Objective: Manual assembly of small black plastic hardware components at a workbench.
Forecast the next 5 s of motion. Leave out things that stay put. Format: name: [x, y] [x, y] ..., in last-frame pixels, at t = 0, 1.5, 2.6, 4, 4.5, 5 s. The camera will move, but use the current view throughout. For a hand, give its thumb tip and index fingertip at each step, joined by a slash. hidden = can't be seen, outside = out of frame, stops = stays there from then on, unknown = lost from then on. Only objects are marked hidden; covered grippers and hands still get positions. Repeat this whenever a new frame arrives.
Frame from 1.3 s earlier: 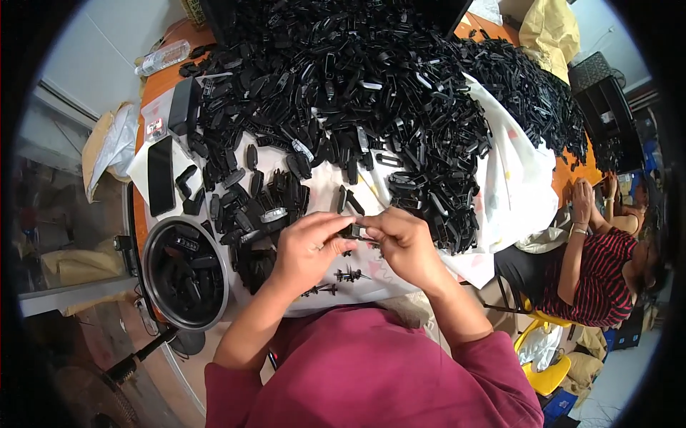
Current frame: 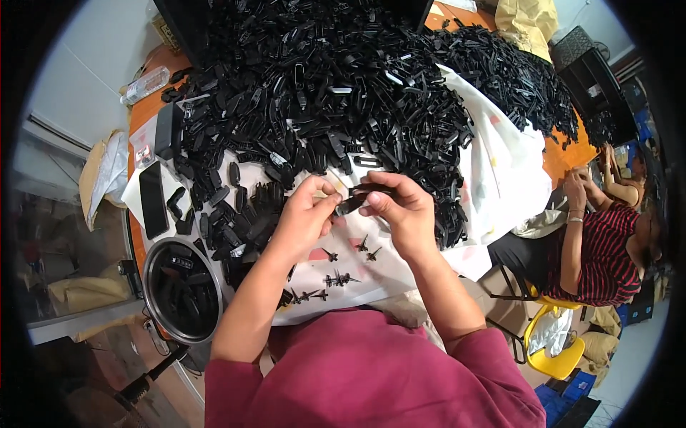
black plastic clip housing: [347, 205] [325, 234] hidden hidden hidden hidden
black slotted plastic lever: [374, 189] [345, 241] hidden hidden hidden hidden
black plastic clip housing: [323, 210] [323, 210] [339, 198] [326, 225] [315, 249] [298, 262]
black slotted plastic lever: hidden hidden [361, 167] [346, 230] hidden hidden
left hand: [334, 198]/[331, 198] [337, 241]/[327, 223] [340, 182]/[342, 182] [332, 237]/[331, 219] [333, 254]/[321, 232] [323, 265]/[318, 242]
right hand: [370, 198]/[369, 176] [359, 249]/[347, 227] [365, 174]/[361, 148] [357, 239]/[348, 214] [325, 247]/[321, 225] [325, 275]/[324, 231]

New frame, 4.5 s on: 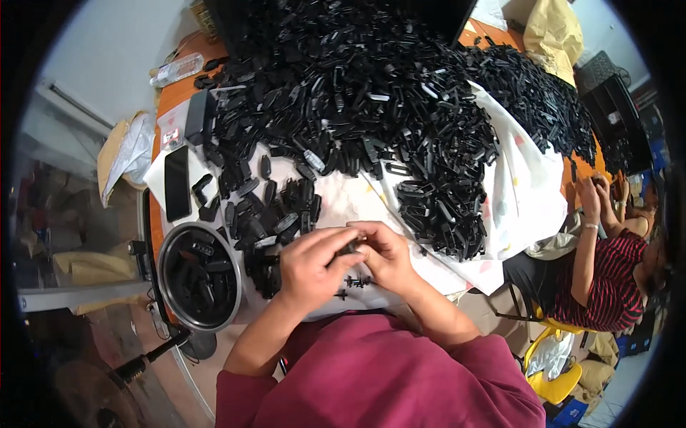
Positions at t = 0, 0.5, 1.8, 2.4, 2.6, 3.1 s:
black plastic clip housing: hidden hidden [350, 215] [357, 223] [355, 226] [367, 238]
black slotted plastic lever: hidden hidden [377, 211] [375, 230] [372, 233] hidden
left hand: [361, 255]/[353, 232] [355, 263]/[351, 241] [362, 228]/[359, 197] [360, 244]/[359, 209] [363, 247]/[359, 220] [357, 242]/[359, 219]
right hand: [352, 248]/[350, 226] [352, 274]/[357, 231] [378, 220]/[376, 201] [388, 236]/[378, 213] [382, 242]/[373, 222] [373, 250]/[375, 227]

